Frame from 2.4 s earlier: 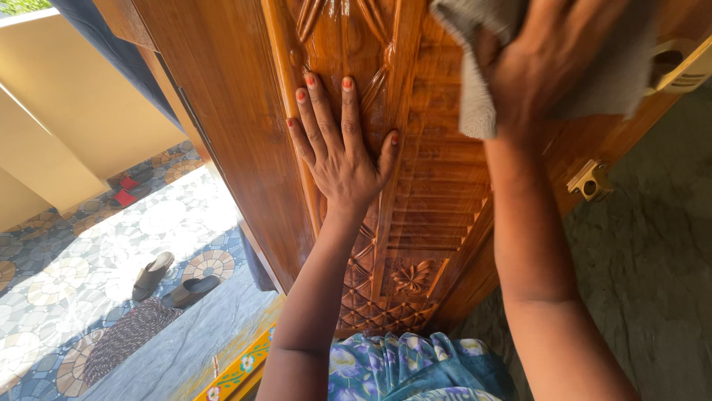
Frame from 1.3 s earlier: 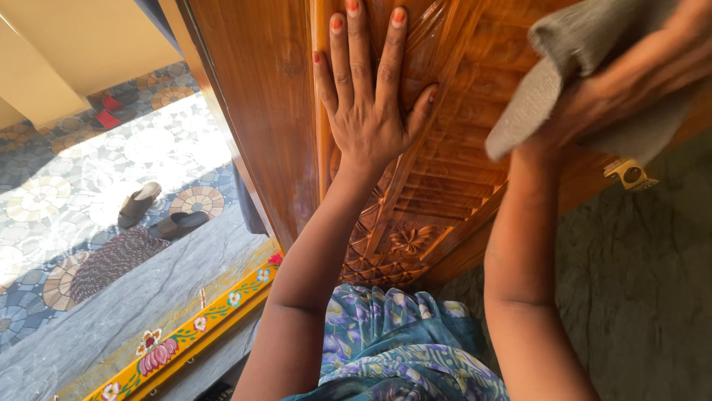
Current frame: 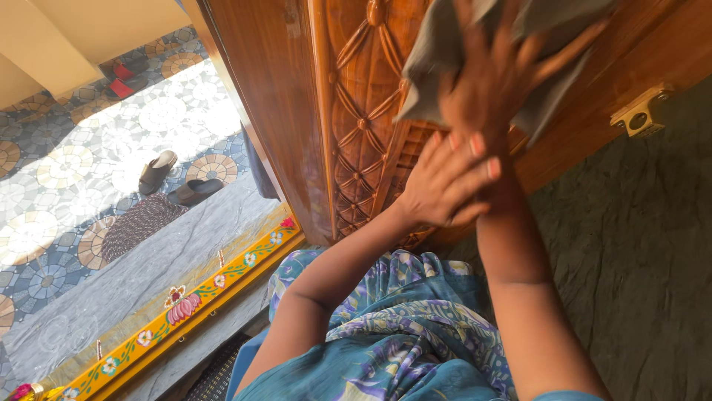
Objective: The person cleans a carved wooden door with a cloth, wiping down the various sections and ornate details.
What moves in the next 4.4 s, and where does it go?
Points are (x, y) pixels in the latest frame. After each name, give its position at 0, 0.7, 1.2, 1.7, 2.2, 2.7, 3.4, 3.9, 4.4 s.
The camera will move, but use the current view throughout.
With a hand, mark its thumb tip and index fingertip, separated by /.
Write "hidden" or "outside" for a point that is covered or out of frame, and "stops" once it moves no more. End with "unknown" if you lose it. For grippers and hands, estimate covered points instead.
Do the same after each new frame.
grey cleaning cloth: (501, 58) (410, 99) (527, 51) (493, 144) (538, 73) (309, 57) (314, 181) (344, 164) (384, 141)
left hand: (489, 207)/(494, 163) (480, 123)/(444, 56) (635, 61)/outside (520, 171)/(563, 149) (577, 96)/(607, 44) (377, 21)/outside (347, 180)/(318, 153) unknown
right hand: (449, 54)/outside (508, 150)/(564, 128) (620, 150)/(674, 144) (637, 162)/(648, 139) (619, 152)/(621, 130) (635, 157)/(639, 138) (629, 151)/(647, 136) (627, 160)/(642, 143) (630, 154)/(637, 136)

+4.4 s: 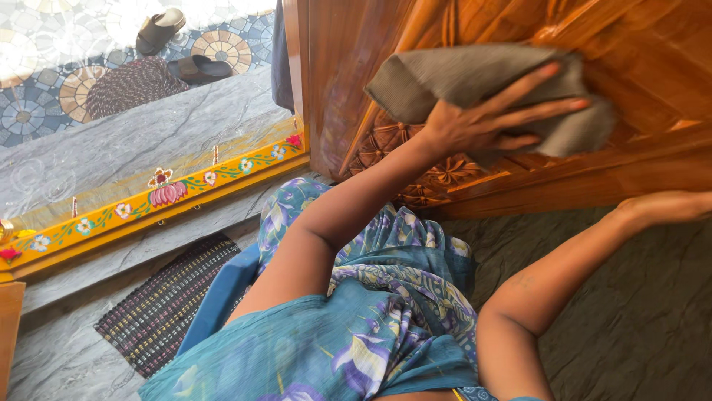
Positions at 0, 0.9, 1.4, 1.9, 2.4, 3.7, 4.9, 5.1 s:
grey cleaning cloth: (489, 98) (664, 114) (523, 170) (624, 73) (520, 162) (613, 122) (566, 152) (541, 141)
left hand: (517, 152)/(568, 126) (691, 153)/outside (552, 196)/(596, 185) (708, 95)/outside (545, 195)/(595, 188) (663, 158)/outside (575, 182)/(644, 178) (545, 171)/(605, 157)
right hand: outside (670, 187)/outside (680, 182)/outside (685, 184)/outside (686, 182)/outside (674, 186)/outside (691, 191)/outside (690, 194)/outside

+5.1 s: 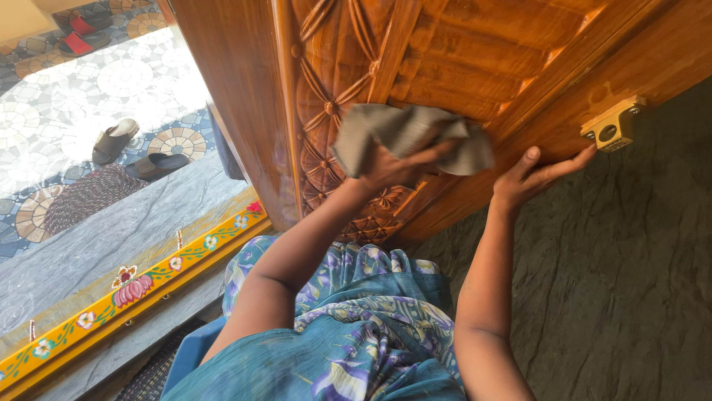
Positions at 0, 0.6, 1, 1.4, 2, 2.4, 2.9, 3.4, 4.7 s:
grey cleaning cloth: (412, 138) (409, 140) (408, 141) (344, 121) (367, 71) (336, 150) (323, 135) (359, 87) (392, 134)
left hand: (428, 162)/(455, 137) (441, 168)/(465, 141) (384, 155)/(391, 136) (293, 144)/(280, 106) (292, 148)/(292, 112) (286, 146)/(288, 110) (287, 152)/(285, 113) (287, 149)/(281, 113) (286, 144)/(282, 113)
right hand: (537, 151)/(597, 147) (434, 188)/(461, 168) (390, 157)/(428, 121) (304, 129)/(310, 101) (311, 81)/(336, 36) (304, 155)/(327, 130) (303, 137)/(300, 114) (307, 100)/(330, 58) (380, 133)/(401, 114)

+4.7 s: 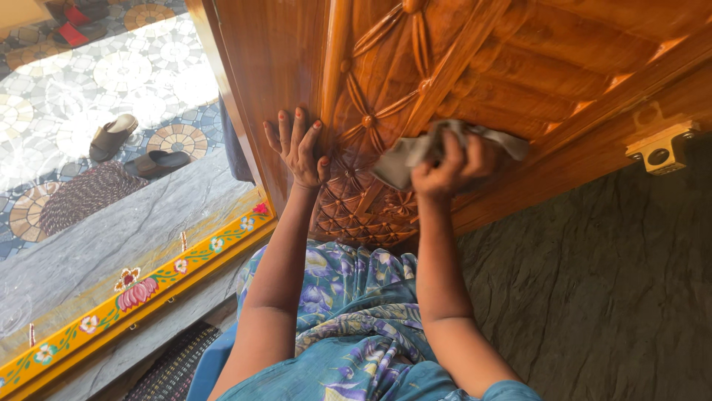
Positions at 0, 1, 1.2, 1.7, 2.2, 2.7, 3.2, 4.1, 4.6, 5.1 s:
grey cleaning cloth: (447, 153) (473, 183) (457, 177) (486, 187) (442, 167) (548, 123) (437, 191) (401, 192) (442, 154) (499, 100)
right hand: (436, 152)/(456, 131) (440, 177)/(465, 157) (434, 170)/(436, 154) (463, 182)/(481, 166) (425, 161)/(444, 142) (522, 117)/(608, 90) (433, 189)/(449, 175) (386, 191)/(403, 174) unknown

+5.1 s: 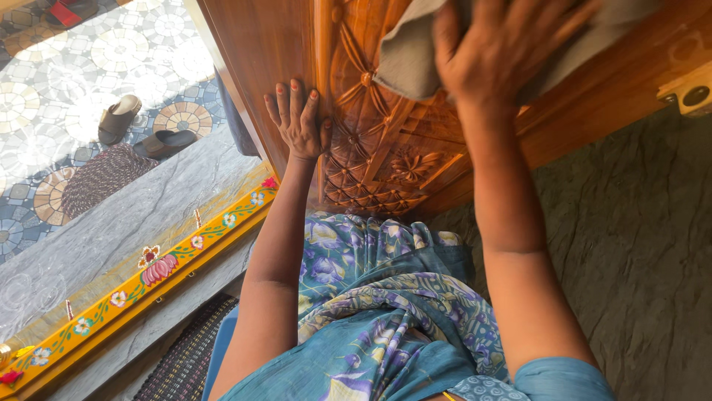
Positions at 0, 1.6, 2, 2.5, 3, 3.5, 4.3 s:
grey cleaning cloth: (506, 42) (330, 44) (320, 140) (410, 108) (416, 129) (421, 148) (493, 64)
left hand: (326, 116)/(312, 90) (322, 131)/(301, 101) (299, 164)/(264, 138) (350, 141)/(328, 111) (394, 109)/(375, 66) (380, 119)/(366, 70) (378, 114)/(371, 75)
right hand: (434, 26)/outside (296, 41)/outside (305, 153)/(285, 128) (380, 116)/(381, 83) unknown

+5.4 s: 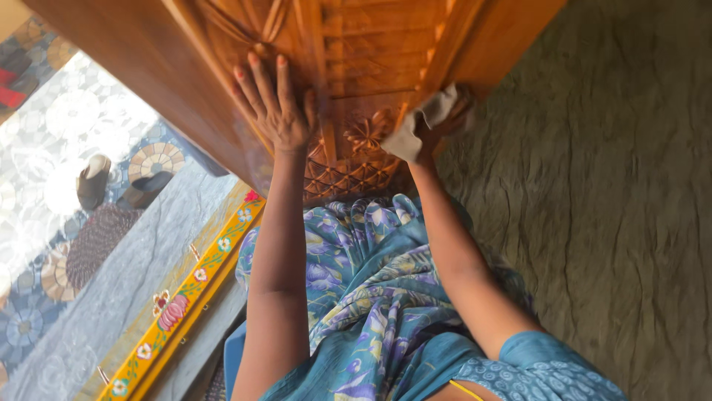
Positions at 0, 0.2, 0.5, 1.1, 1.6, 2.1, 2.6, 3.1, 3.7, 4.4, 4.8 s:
grey cleaning cloth: (432, 123) (442, 64) (367, 72) (201, 92) (303, 149) (318, 123) (325, 114) (324, 130) (366, 115) (373, 121) (354, 156)
left hand: (305, 91)/(279, 62) (316, 143)/(288, 119) (317, 170)/(279, 156) (286, 183)/(250, 168) (281, 173)/(246, 151) (258, 174)/(222, 149) (258, 175)/(217, 149) (266, 174)/(224, 151) (287, 166)/(248, 142) (288, 166)/(251, 142) (341, 400)/(401, 359)
right hand: (423, 91)/(437, 86) (417, 30)/(436, 26) unknown

